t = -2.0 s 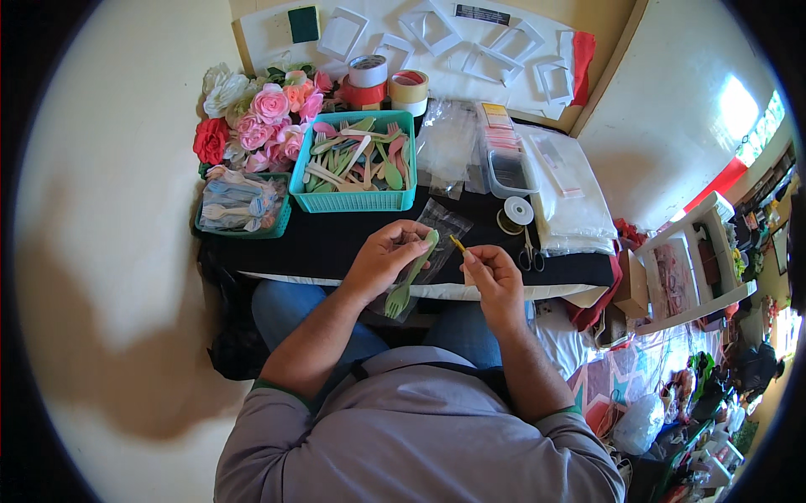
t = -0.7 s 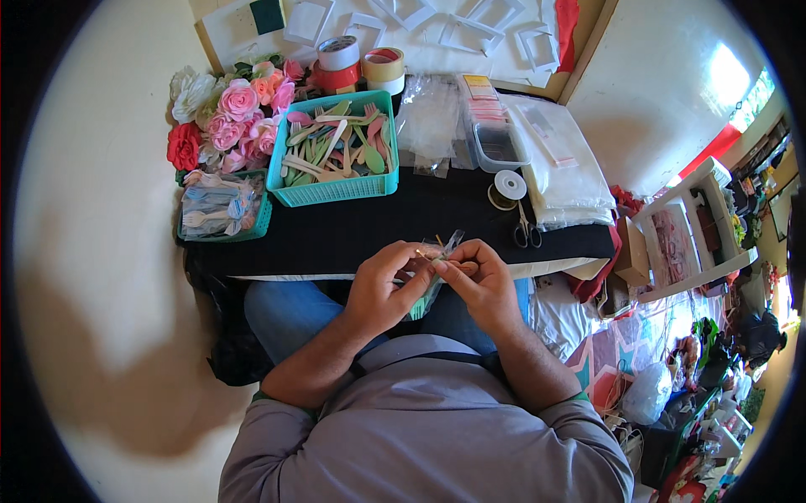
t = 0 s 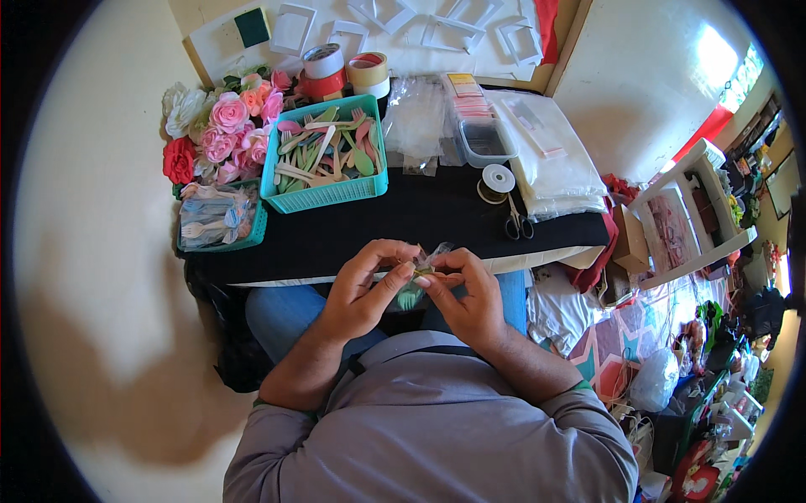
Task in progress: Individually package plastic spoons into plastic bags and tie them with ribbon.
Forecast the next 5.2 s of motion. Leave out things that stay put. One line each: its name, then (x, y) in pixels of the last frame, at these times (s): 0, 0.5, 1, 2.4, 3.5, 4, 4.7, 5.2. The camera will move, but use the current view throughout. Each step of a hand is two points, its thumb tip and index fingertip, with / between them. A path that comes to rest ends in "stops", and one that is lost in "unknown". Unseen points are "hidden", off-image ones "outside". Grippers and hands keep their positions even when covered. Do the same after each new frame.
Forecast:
clear plastic bag of green and peach cutlery: (417, 283) (420, 277) (422, 277) (424, 285) (421, 289) (417, 288) (393, 333) (388, 333)
left hand: (408, 273)/(417, 259) (412, 262)/(422, 251) (411, 259)/(422, 245) (414, 262)/(425, 249) (411, 269)/(424, 254) (408, 266)/(419, 252) (392, 311)/(401, 311) (386, 317)/(397, 313)
right hand: (422, 281)/(436, 264) (422, 287)/(438, 266) (427, 272)/(439, 266) (428, 271)/(436, 256) (424, 271)/(433, 266) (432, 281)/(425, 269) (421, 330)/(412, 276) (406, 334)/(396, 280)

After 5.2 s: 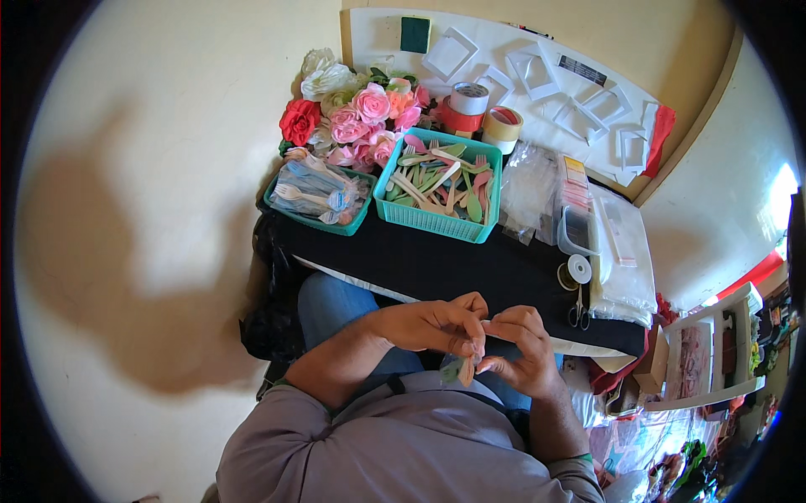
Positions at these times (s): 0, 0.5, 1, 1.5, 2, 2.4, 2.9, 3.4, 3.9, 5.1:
clear plastic bag of green and peach cutlery: (461, 366) (458, 364) (456, 356) (459, 343) (467, 354) (459, 348) (455, 357) (435, 354) (429, 367) (443, 364)
gold twist-tie ribbon: hidden hidden hidden hidden hidden (487, 324) (486, 336) hidden hidden (470, 337)
left hand: (467, 352)/(477, 352) (461, 351)/(475, 350) (462, 344)/(463, 346) (461, 337)/(464, 332) (465, 346)/(476, 344) (466, 332)/(474, 327) (465, 336)/(470, 334) (462, 352)/(470, 349) (454, 348)/(462, 350) (455, 351)/(461, 348)
right hand: (474, 372)/(487, 325) (478, 358)/(475, 339) (474, 344)/(477, 341) (481, 322)/(469, 331) (482, 330)/(475, 340) (489, 335)/(487, 333) (478, 337)/(485, 327) (479, 337)/(463, 346) (470, 350)/(472, 342) (479, 349)/(480, 341)

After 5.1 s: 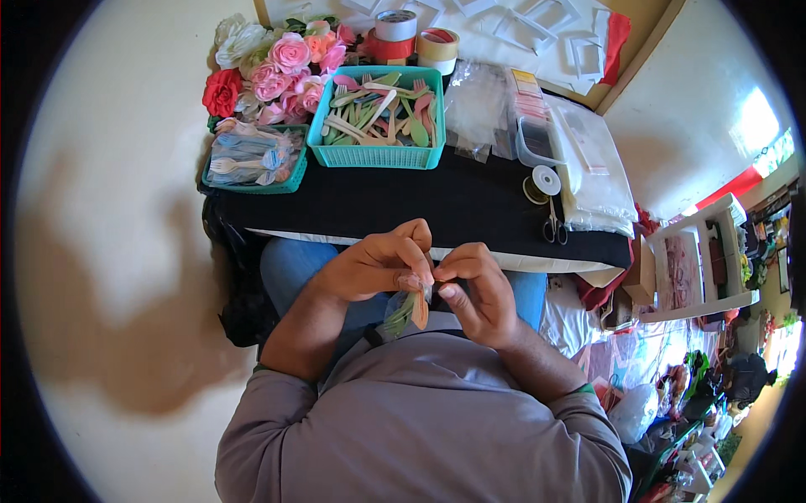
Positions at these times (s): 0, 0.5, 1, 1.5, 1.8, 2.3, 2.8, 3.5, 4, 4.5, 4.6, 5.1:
clear plastic bag of green and peach cutlery: (409, 308) (408, 307) (411, 310) (404, 308) (411, 307) (429, 311) (435, 308) (445, 306) (406, 288) (257, 146) stops
left hand: (418, 291)/(424, 287) (414, 288)/(422, 282) (424, 283)/(431, 279) (407, 282)/(419, 275) (419, 285)/(429, 278) (439, 289)/(456, 271) (443, 287)/(449, 269) (456, 287)/(455, 275) (414, 257)/(427, 249) (268, 135)/(270, 125) (271, 141)/(274, 130) (268, 135)/(270, 122)
right hand: (446, 284)/(445, 275) (442, 270)/(436, 274) (446, 280)/(447, 281) (452, 286)/(442, 268) (444, 288)/(438, 273) (455, 288)/(454, 282) (458, 291)/(456, 284) (473, 285)/(473, 280) (478, 280)/(467, 269) (449, 274)/(428, 288) (443, 277)/(424, 292) (394, 326)/(398, 323)

